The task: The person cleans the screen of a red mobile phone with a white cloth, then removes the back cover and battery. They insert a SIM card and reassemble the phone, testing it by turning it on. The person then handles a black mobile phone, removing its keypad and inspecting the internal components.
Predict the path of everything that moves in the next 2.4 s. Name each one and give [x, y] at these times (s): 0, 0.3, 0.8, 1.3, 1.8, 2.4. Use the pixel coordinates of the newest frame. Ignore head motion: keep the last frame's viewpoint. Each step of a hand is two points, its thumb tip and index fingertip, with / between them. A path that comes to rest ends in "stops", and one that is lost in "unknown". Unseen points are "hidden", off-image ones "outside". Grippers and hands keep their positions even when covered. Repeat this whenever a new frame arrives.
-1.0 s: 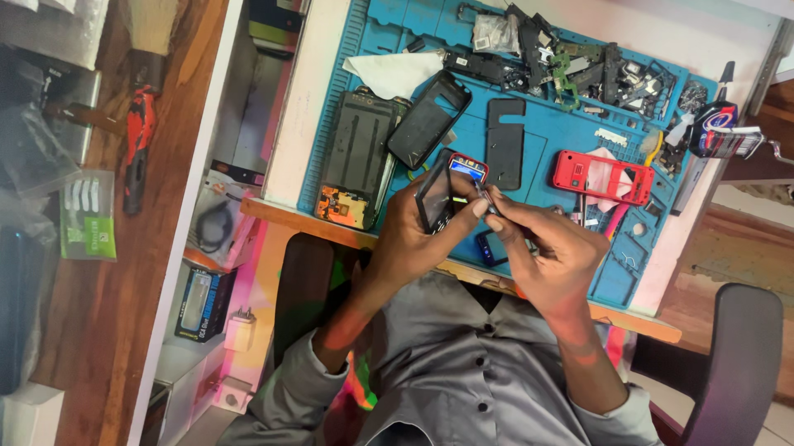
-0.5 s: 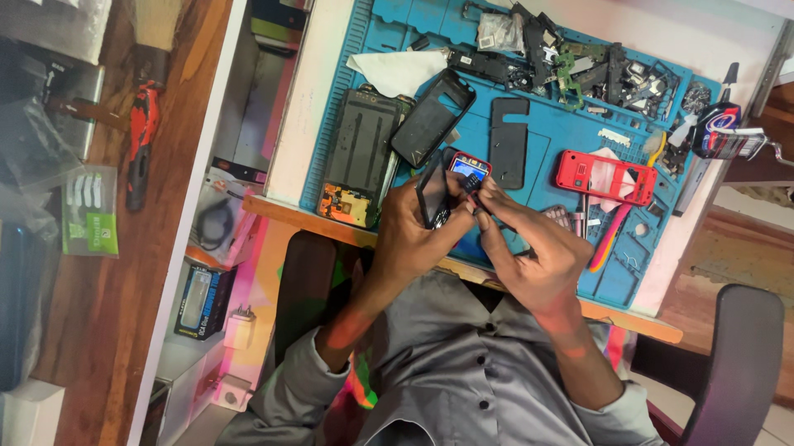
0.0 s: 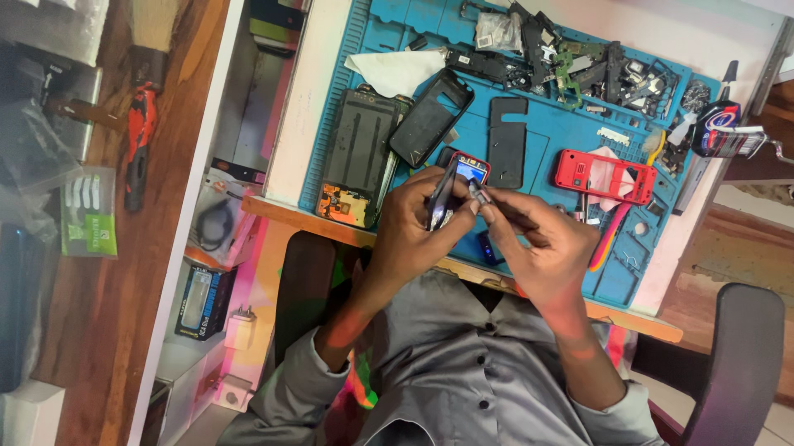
black mobile phone: [448, 198] [449, 200] [449, 201] [452, 205] [459, 214] [453, 206]
small metal pry tool: [483, 197] [484, 196] [485, 196] [489, 195] [492, 195] [522, 175]
left hand: [473, 207]/[469, 204] [479, 209]/[471, 201] [476, 212]/[460, 208] [474, 215]/[457, 208] [486, 220]/[467, 186] [473, 209]/[457, 196]
right hand: [488, 209]/[494, 188] [491, 208]/[492, 192] [490, 207]/[493, 194] [495, 206]/[497, 197] [491, 206]/[498, 185] [521, 182]/[518, 171]

